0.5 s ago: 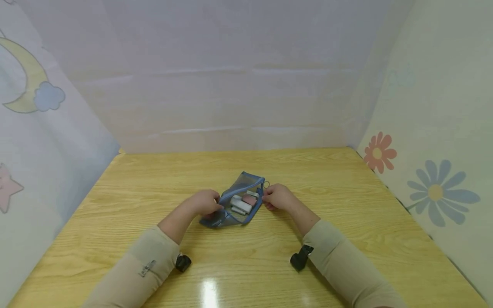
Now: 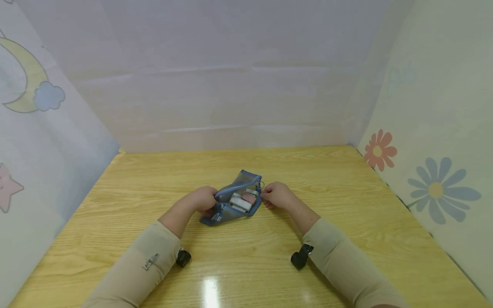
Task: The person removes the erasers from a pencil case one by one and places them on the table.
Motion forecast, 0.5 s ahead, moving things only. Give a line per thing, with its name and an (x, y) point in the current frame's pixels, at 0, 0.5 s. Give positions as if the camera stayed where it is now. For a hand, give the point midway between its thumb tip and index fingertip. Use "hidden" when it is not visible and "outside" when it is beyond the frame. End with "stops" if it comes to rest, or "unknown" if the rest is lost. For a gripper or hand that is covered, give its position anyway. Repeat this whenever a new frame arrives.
left hand: (223, 204) (226, 192)

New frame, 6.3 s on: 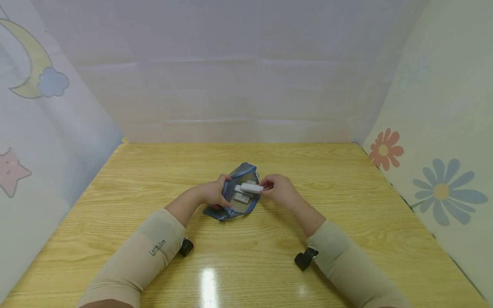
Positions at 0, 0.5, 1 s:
long white eraser: (252, 188) (271, 173) (280, 173)
left hand: (238, 193) (232, 183) (228, 182)
right hand: (265, 190) (283, 176) (292, 176)

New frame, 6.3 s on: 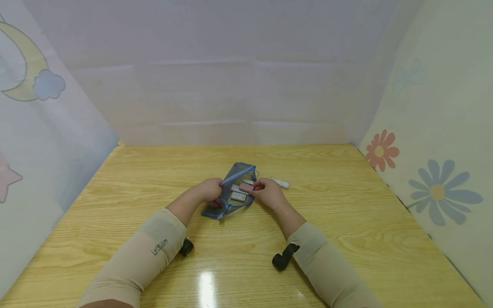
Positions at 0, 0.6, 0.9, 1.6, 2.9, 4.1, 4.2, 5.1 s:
pink eraser: (246, 187) (250, 184) (258, 181) (277, 176) (288, 180) stops
right hand: (256, 190) (259, 187) (267, 184) (288, 179) (299, 181) (299, 179) (298, 177) (263, 183)

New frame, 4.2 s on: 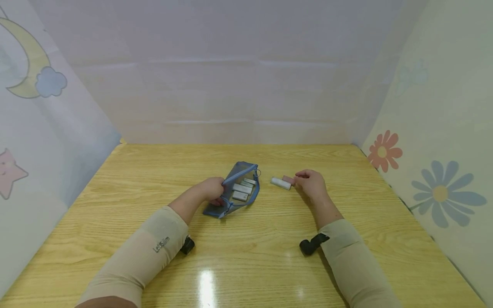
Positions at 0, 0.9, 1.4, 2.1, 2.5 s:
right hand: (300, 177) (265, 183) (259, 182) stops

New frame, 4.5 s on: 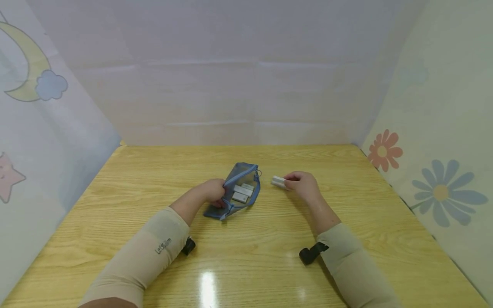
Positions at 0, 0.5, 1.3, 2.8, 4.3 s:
small white eraser: (279, 179) (286, 183) (285, 189) hidden (285, 189)
right hand: (290, 180) (297, 185) (296, 191) (262, 189) (256, 190)

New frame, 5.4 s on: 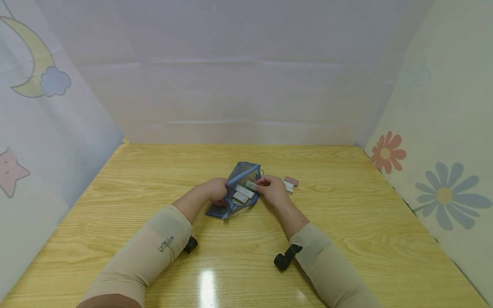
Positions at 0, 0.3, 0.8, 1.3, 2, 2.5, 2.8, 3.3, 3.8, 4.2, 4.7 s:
pale green eraser: (251, 185) (257, 182) (268, 181) (283, 180) (289, 182) stops
right hand: (261, 186) (267, 184) (280, 182) (294, 178) (301, 182) (300, 183) (299, 183) (295, 178) (279, 181) (266, 187) (259, 192)

